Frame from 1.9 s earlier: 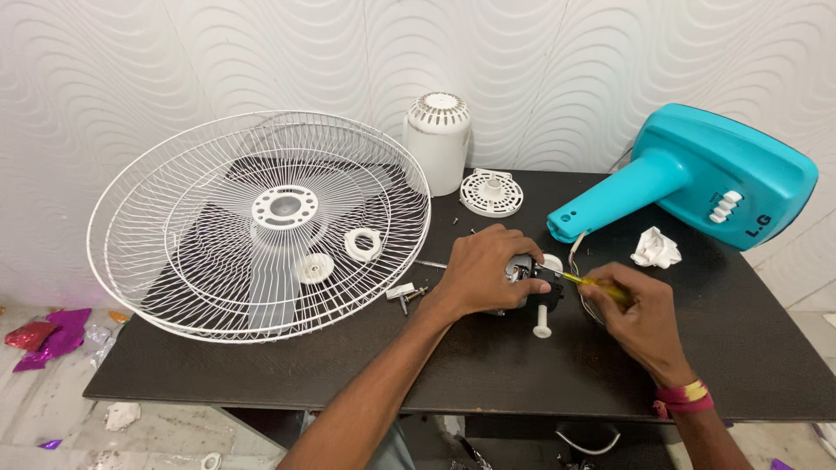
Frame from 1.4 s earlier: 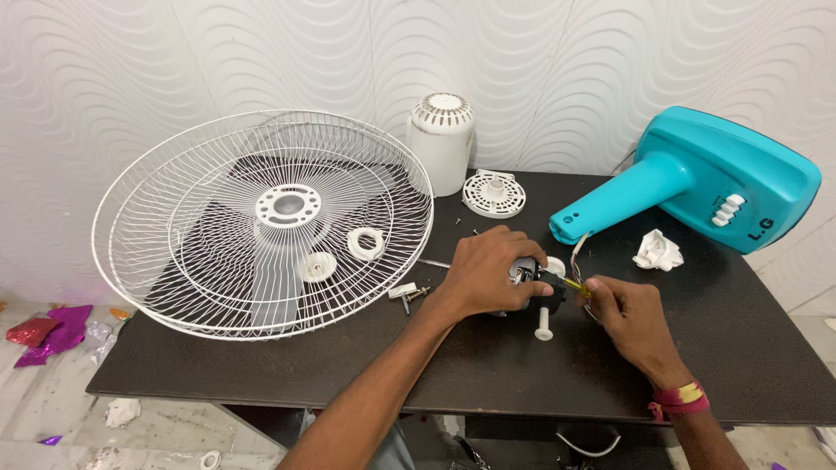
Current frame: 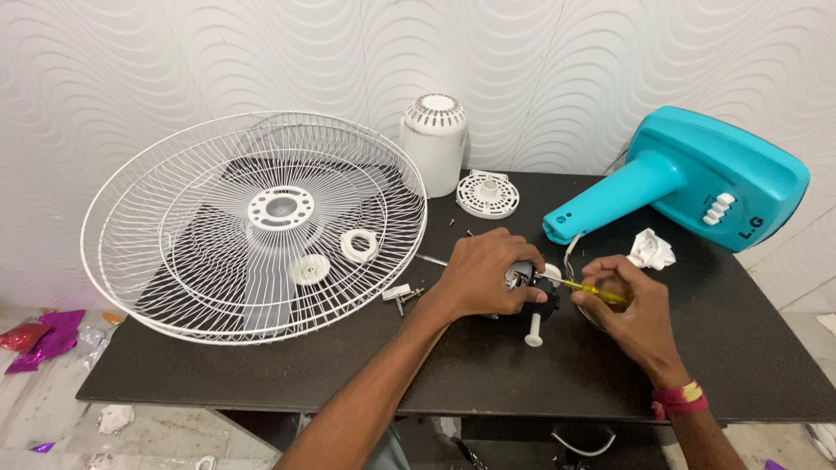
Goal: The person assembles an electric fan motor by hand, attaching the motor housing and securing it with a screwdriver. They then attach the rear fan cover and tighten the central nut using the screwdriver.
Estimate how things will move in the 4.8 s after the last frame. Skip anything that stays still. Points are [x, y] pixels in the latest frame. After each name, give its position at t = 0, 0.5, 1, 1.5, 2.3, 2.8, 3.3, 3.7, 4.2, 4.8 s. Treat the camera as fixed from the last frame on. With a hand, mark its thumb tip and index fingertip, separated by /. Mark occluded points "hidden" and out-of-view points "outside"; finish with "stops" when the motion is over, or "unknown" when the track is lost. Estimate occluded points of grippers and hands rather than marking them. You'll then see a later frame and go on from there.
yellow-handled screwdriver: [585, 289] [591, 290] [596, 290] [588, 290] [590, 291] [598, 289] [603, 285] [594, 290] [603, 299] [629, 280]
left hand: [544, 305]/[535, 275] [543, 302]/[534, 273] [545, 305]/[536, 274] [546, 306]/[535, 276] [546, 306]/[537, 276] [545, 307]/[536, 276] [545, 307]/[536, 276] [548, 307]/[538, 276] [550, 300]/[536, 268] [553, 292]/[534, 234]
right hand: [577, 298]/[588, 281] [574, 293]/[586, 284] [582, 295]/[592, 287] [582, 293]/[586, 289] [575, 303]/[590, 272] [583, 301]/[600, 275] [590, 293]/[603, 272] [602, 276]/[593, 280] [607, 299]/[610, 297] [542, 262]/[550, 258]

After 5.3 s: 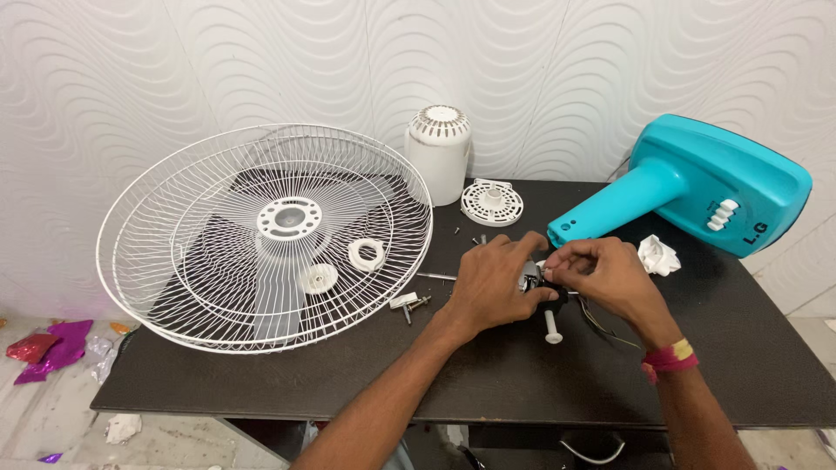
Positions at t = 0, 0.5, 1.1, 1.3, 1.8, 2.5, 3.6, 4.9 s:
grey metal fan motor: [528, 278] [527, 281] [526, 280] [526, 280] [527, 282] [527, 279] [528, 274] [502, 265]
left hand: [558, 301]/[540, 251] [557, 294]/[543, 268] [554, 292]/[542, 265] [554, 290]/[543, 265] [553, 289]/[543, 265] [551, 281]/[543, 262] [554, 279]/[543, 260] [534, 248]/[520, 236]
right hand: [549, 276]/[554, 270] [574, 303]/[578, 291] [566, 300]/[572, 290] [566, 298]/[573, 288] [565, 290]/[572, 292] [561, 291]/[570, 291] [644, 308]/[633, 293] [550, 259]/[552, 251]

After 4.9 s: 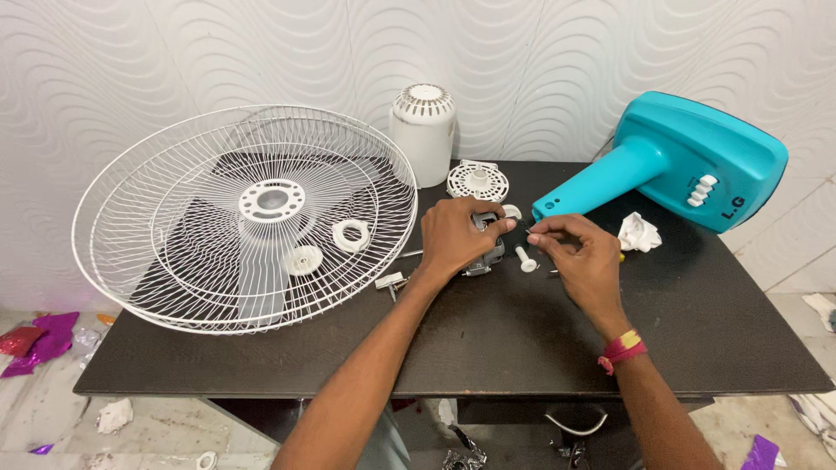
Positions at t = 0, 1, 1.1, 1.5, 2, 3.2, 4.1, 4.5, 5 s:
yellow-handled screwdriver: [620, 258] [620, 258] [620, 258] [620, 258] [620, 258] [572, 265] [552, 253] [552, 252] [541, 251]
left hand: [516, 226]/[502, 215] [520, 237]/[507, 222] [520, 238]/[507, 220] [526, 251]/[503, 224] [518, 241]/[507, 219] [518, 242]/[506, 220] [512, 239]/[498, 219] stops
right hand: [531, 236]/[533, 229] [535, 238]/[534, 222] [535, 240]/[534, 224] [535, 240]/[537, 228] [530, 241]/[538, 238] [590, 274]/[579, 254] [560, 263]/[564, 252] [560, 263]/[565, 252] [559, 264]/[555, 272]

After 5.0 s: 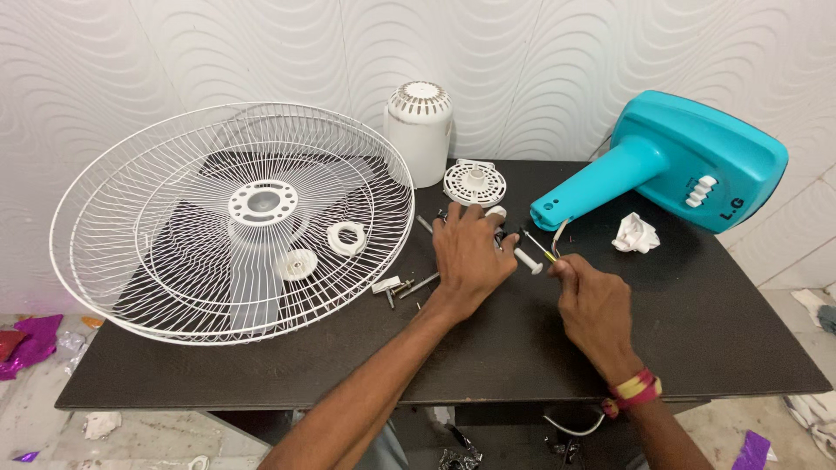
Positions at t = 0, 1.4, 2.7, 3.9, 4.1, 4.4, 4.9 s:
yellow-handled screwdriver: [550, 257] [547, 263] [562, 262] [589, 237] [594, 240] [595, 248] [609, 260]
grey metal fan motor: [496, 235] [502, 240] [504, 264] [526, 255] stops
left hand: [514, 241]/[500, 221] [516, 247]/[512, 232] [506, 219]/[515, 204] [537, 299]/[510, 234] [533, 281]/[502, 224] [493, 249]/[509, 229] [478, 244]/[500, 233]
right hand: [561, 267]/[557, 275] [556, 265]/[566, 277] [535, 269]/[546, 249] [591, 239]/[593, 238] [603, 245]/[601, 257] [598, 252]/[609, 246] [554, 270]/[562, 237]

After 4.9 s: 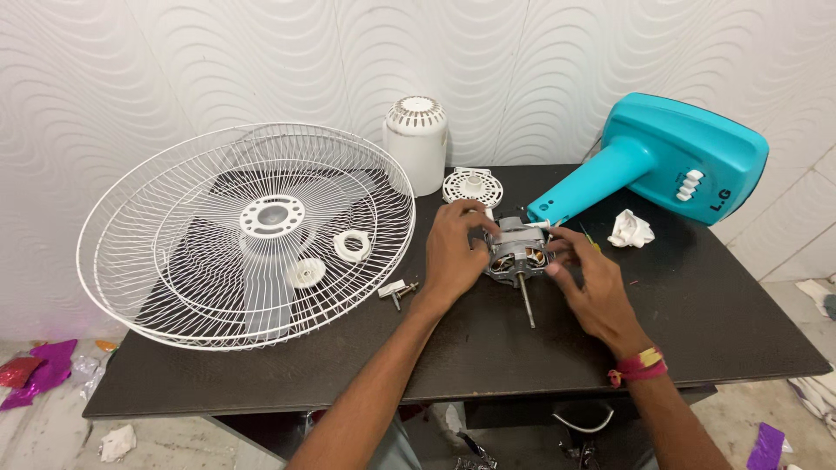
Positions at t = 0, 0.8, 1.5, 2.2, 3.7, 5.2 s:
grey metal fan motor: [516, 249] [520, 249] [549, 243] [604, 243] [560, 267] [490, 229]
left hand: [474, 243]/[494, 231] [535, 270]/[505, 220] [520, 250]/[523, 210] [494, 315]/[479, 291] [534, 305]/[529, 210] [507, 254]/[474, 204]
right hand: [546, 264]/[553, 232] [530, 276]/[543, 230] [579, 256]/[580, 212] [658, 234]/[606, 219] [598, 244]/[563, 243] [519, 168]/[514, 203]

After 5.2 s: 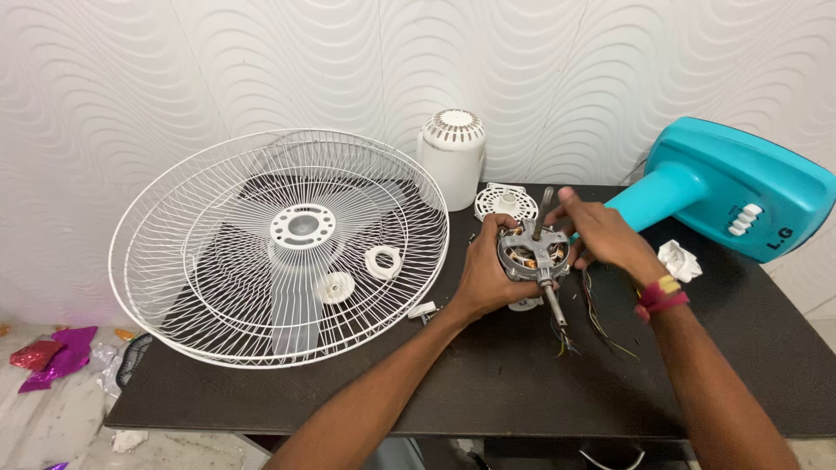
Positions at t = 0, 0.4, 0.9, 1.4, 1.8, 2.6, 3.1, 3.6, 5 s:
grey metal fan motor: [533, 256] [529, 252] [541, 258] [548, 264] [548, 271] [546, 278] [545, 286] [549, 287] [549, 276]
round white slotted motor cover: [506, 205] [501, 203] [550, 151] [601, 200] [574, 226] [563, 239] [559, 245] [558, 244] [562, 238]
left hand: [551, 285]/[516, 228] [551, 282]/[524, 226] [555, 293]/[538, 229] [560, 301]/[542, 229] [558, 300]/[531, 203] [557, 299]/[530, 203] [558, 299]/[525, 202] [566, 294]/[524, 196] [511, 249]/[510, 216]
right hand: [565, 192]/[554, 226] [515, 204]/[518, 184] [559, 159]/[563, 136] [613, 204]/[602, 170] [581, 231]/[578, 200] [568, 242]/[568, 218] [560, 252]/[563, 230] [592, 236]/[597, 194] [574, 296]/[584, 234]

